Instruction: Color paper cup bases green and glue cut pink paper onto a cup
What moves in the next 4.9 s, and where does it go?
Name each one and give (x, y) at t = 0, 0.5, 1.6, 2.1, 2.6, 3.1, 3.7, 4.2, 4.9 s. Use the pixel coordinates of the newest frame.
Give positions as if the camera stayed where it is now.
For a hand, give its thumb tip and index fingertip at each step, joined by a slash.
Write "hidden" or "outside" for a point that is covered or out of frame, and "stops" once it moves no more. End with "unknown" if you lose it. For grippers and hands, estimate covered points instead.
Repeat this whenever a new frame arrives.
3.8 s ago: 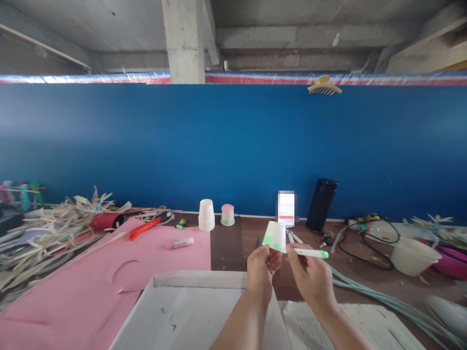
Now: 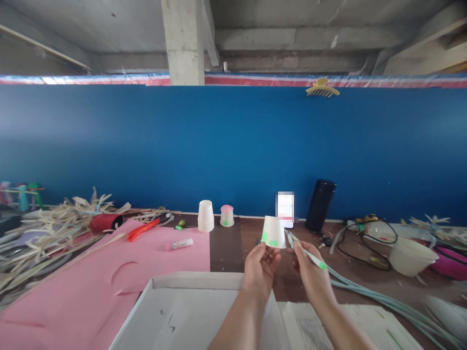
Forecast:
right hand: (295, 242)/(294, 244) (290, 248)/(293, 246) (289, 253)/(287, 245) (287, 252)/(285, 246) stops

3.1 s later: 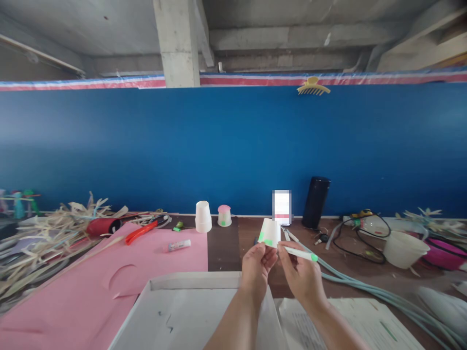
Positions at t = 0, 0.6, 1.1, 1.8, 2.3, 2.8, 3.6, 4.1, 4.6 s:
left hand: (265, 243)/(268, 245) (265, 243)/(268, 245) (264, 243)/(267, 245) (265, 243)/(268, 245) (267, 242)/(271, 244) (273, 244)/(277, 248) (273, 245)/(279, 248) (273, 244)/(278, 248) (269, 242)/(273, 246)

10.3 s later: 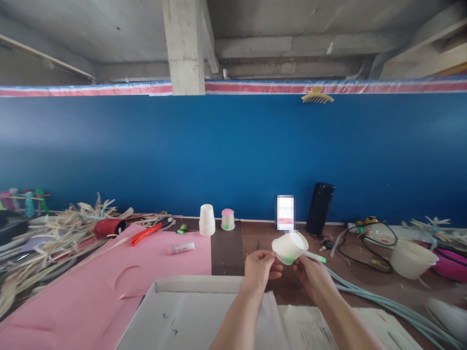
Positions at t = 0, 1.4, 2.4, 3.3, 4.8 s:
white paper cup with green coloring: (290, 248) (269, 243) (260, 239) (261, 239) (262, 236)
white marker with green end: (314, 257) (294, 260) (287, 257) (323, 244) (325, 247)
left hand: (276, 250)/(277, 256) (260, 254)/(263, 258) (253, 249)/(254, 256) (254, 249)/(254, 255) (255, 246)/(255, 251)
right hand: (291, 251)/(297, 252) (289, 258)/(284, 250) (289, 260)/(281, 250) (309, 234)/(314, 232) (288, 253)/(284, 248)

